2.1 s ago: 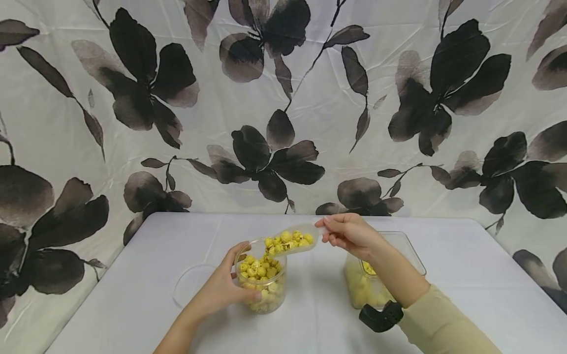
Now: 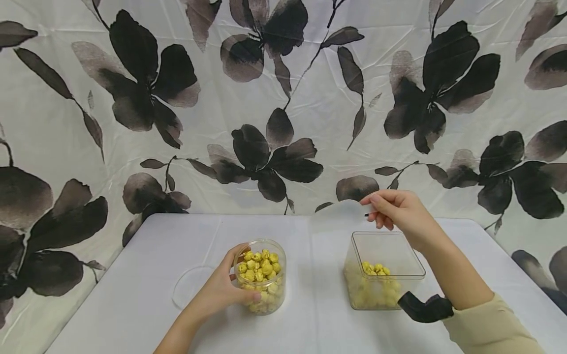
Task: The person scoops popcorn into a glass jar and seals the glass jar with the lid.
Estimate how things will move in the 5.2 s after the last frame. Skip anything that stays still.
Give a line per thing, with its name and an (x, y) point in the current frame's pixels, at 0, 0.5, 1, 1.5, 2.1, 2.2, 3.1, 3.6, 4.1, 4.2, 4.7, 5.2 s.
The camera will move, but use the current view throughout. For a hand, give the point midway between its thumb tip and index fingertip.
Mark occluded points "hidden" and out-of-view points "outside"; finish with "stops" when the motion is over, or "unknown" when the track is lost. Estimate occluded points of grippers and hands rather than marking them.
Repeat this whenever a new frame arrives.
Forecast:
translucent plastic scoop: (339, 216) (383, 224) (384, 258) (382, 271) stops
left hand: (248, 265) (248, 266) (248, 267) (248, 266) (248, 264) (248, 263) (246, 263) (230, 261) (190, 262) (186, 266) (188, 285) (191, 283)
right hand: (354, 202) (398, 213) (391, 238) (380, 238) (388, 220) (381, 215) (325, 214) (295, 228) (273, 253) (270, 258) (263, 266) (260, 266)

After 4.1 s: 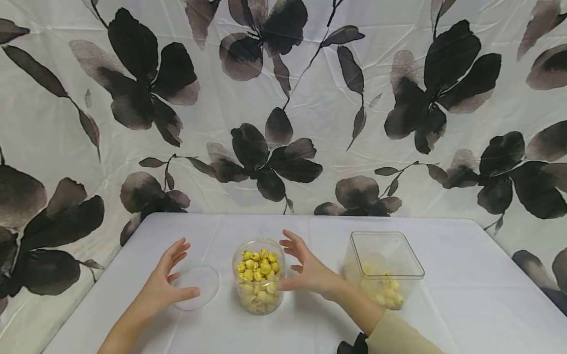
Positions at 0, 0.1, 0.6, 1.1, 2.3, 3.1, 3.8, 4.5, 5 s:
clear round jar lid: (196, 287) (196, 287) (196, 288) (199, 287) (191, 268) (187, 256) (205, 243) (214, 235) (245, 251)
left hand: (188, 261) (184, 265) (185, 284) (189, 283) (194, 262) (192, 249) (191, 225) (211, 219) (247, 241)
right hand: (271, 253) (268, 258) (261, 266) stops

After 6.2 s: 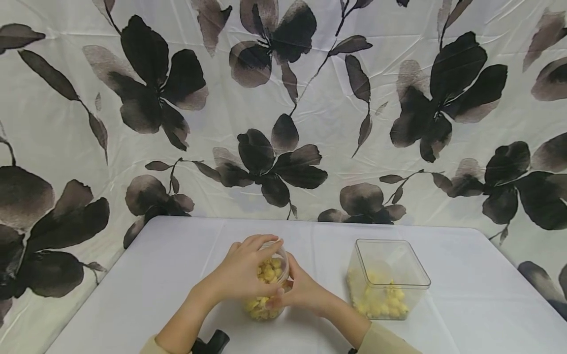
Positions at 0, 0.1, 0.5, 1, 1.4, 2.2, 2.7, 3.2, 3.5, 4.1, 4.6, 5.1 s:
left hand: (275, 263) (275, 263) (275, 263) (276, 262) (265, 254) (271, 256) (271, 260) (271, 267) (271, 267) (267, 260) (263, 263) (268, 258)

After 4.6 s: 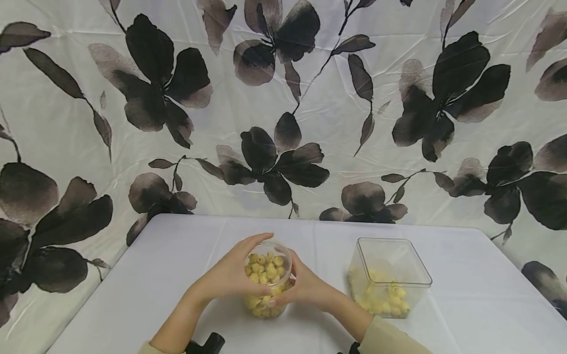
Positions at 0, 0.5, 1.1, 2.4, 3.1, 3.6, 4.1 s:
left hand: (265, 260) (271, 256) (269, 262) (275, 260) (275, 267) (274, 262) unknown

